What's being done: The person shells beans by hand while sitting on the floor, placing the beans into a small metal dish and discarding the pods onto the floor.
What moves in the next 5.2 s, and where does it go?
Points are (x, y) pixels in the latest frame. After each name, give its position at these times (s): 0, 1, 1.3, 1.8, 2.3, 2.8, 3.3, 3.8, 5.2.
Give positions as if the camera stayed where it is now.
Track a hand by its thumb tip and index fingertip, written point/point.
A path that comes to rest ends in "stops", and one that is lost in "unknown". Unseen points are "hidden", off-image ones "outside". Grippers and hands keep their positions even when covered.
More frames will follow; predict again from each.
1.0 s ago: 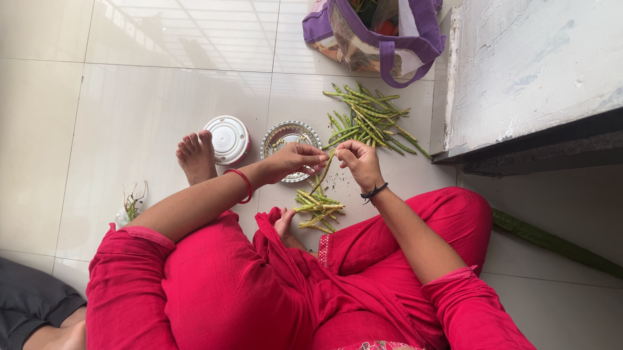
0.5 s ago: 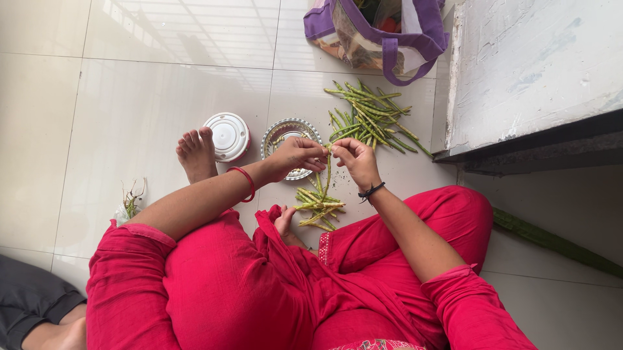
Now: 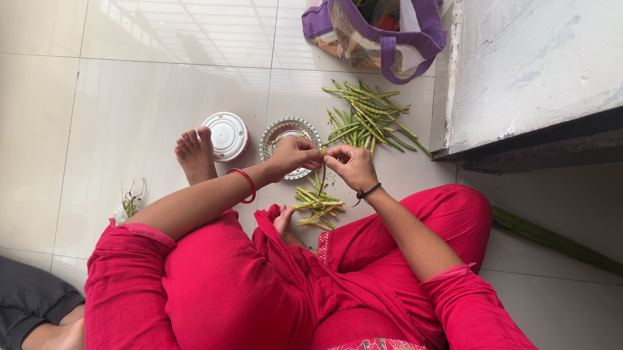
long green bean pod: (324, 172) (324, 166) (321, 165) (322, 164) (324, 162) (323, 162) (319, 157) (321, 156) (322, 149)

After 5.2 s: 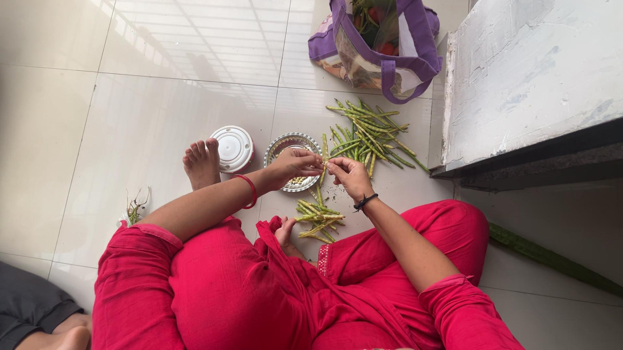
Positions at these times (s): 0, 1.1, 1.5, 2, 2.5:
left hand: (318, 159)/(321, 161) (318, 163)/(317, 160) (320, 166)/(320, 161) (314, 161)/(319, 159) (323, 174)/(321, 173)

